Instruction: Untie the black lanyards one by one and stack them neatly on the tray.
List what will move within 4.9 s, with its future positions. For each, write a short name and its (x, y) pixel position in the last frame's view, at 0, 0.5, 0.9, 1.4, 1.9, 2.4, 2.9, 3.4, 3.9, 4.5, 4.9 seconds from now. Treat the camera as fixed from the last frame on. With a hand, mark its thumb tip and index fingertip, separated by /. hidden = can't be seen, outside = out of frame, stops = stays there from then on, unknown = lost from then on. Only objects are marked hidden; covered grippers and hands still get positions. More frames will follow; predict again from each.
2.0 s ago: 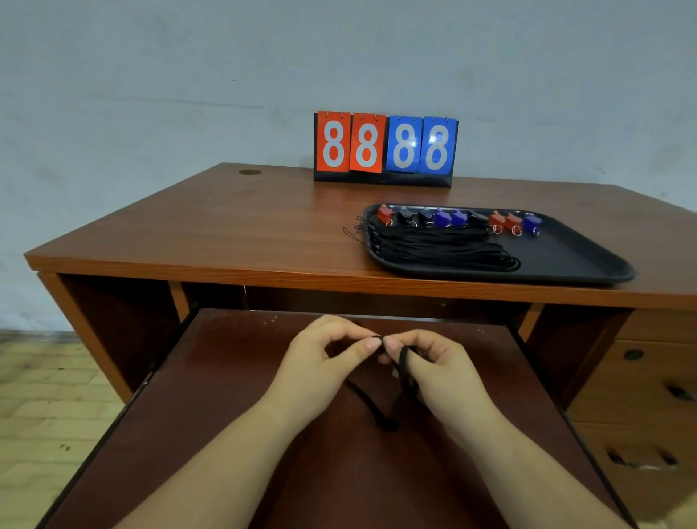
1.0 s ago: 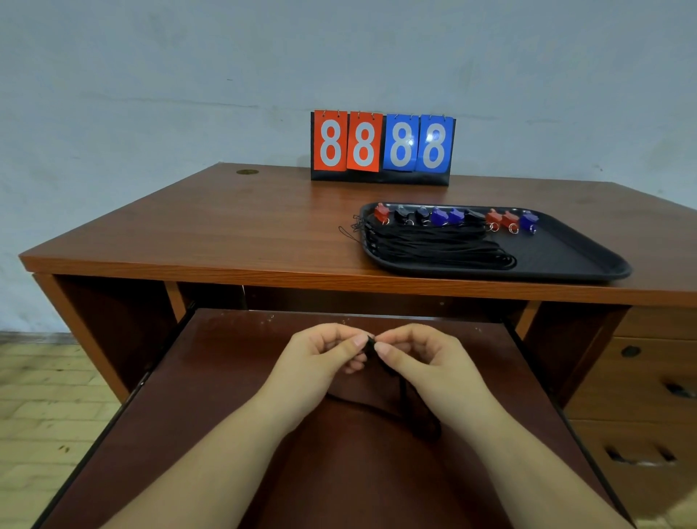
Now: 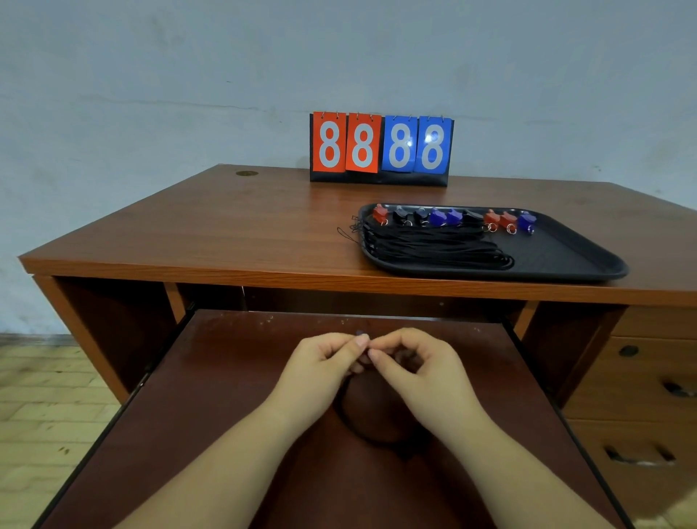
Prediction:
black lanyard: (379, 409) (361, 421) (348, 427) (341, 431) (334, 434) (334, 433) (334, 434) (334, 434) (331, 433) (339, 367) (352, 384)
left hand: (364, 334)/(378, 350) (362, 338)/(367, 366) (371, 348)/(367, 379) (376, 359)/(370, 390) (377, 357)/(375, 387) (382, 356)/(379, 388) (377, 357)/(377, 388) (377, 357)/(378, 388) (377, 359)/(379, 388) (336, 323)/(339, 351) (360, 339)/(359, 369)
right hand: (370, 354)/(366, 353) (373, 348)/(370, 361) (372, 346)/(368, 343) (372, 349)/(366, 346) (381, 341)/(383, 346) (387, 336)/(390, 340) (387, 335)/(391, 344) (384, 339)/(386, 347) (377, 347)/(371, 360) (430, 313)/(418, 327) (370, 345)/(354, 352)

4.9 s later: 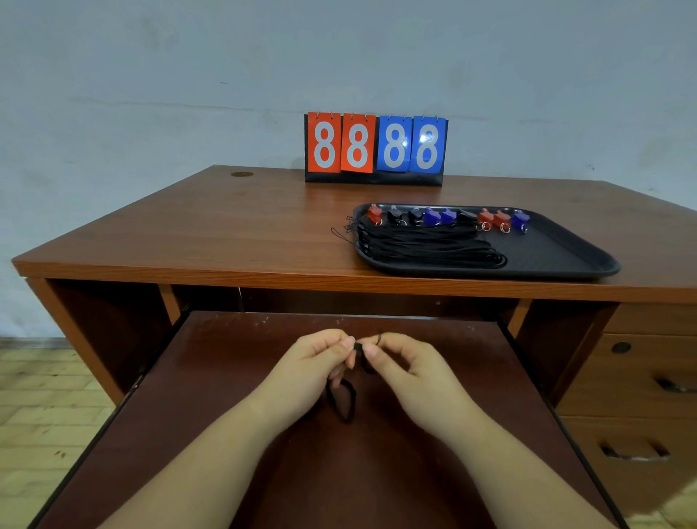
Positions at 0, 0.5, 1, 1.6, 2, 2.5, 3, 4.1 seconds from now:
black lanyard: (346, 384) (347, 380) (360, 395) (379, 399) (416, 355) (360, 380) (323, 342) (351, 366)
left hand: (354, 338)/(354, 369) (326, 337)/(339, 328) (368, 345)/(375, 342) (309, 301)/(320, 308) (272, 295)/(290, 305) (355, 332)/(361, 349) (296, 303)/(309, 318) (343, 324)/(354, 338)
right hand: (364, 344)/(349, 352) (402, 317)/(380, 317) (368, 339)/(359, 324) (380, 325)/(383, 361) (418, 308)/(418, 336) (358, 346)/(368, 375) (383, 332)/(396, 368) (377, 332)/(371, 343)

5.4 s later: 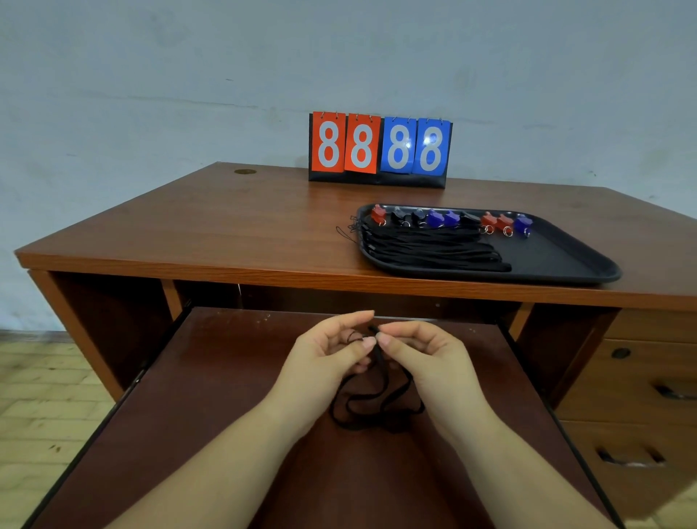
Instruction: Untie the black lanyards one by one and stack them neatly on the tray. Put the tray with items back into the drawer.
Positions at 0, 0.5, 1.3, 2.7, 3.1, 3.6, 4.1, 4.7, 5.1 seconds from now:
black lanyard: (377, 393) (375, 393) (356, 320) hidden hidden hidden hidden hidden hidden
black plastic tray with whistles and lanyards: (482, 244) (482, 244) (482, 244) (482, 244) (472, 246) (453, 249) (379, 295) (361, 418) (359, 439)
left hand: (372, 342)/(378, 313) (362, 333)/(369, 328) (285, 297)/(287, 292) (354, 212)/(356, 209) (362, 226)/(346, 238) (330, 226)/(328, 245) (199, 256)/(197, 291) (179, 384)/(170, 411) (203, 417)/(181, 414)
right hand: (377, 339)/(376, 330) (366, 353)/(368, 332) (417, 335)/(413, 331) (554, 235)/(562, 235) (566, 242)/(568, 251) (580, 251)/(568, 259) (561, 298)/(550, 301) (557, 420)/(546, 407) (531, 439)/(529, 421)

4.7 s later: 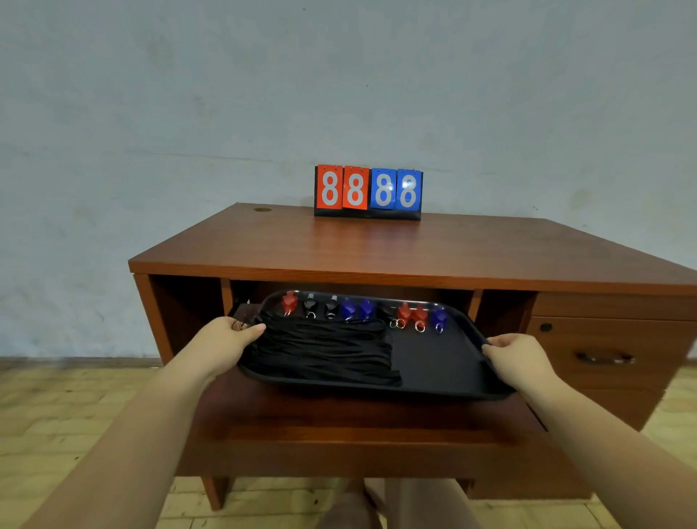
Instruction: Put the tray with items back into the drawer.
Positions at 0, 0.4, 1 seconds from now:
black plastic tray with whistles and lanyards: (370, 344) (368, 368) (372, 368)
left hand: (266, 322)/(260, 338) (269, 355)/(249, 361) (330, 320)/(299, 283)
right hand: (486, 344)/(483, 343) (475, 362)/(476, 357) (434, 325)/(444, 307)

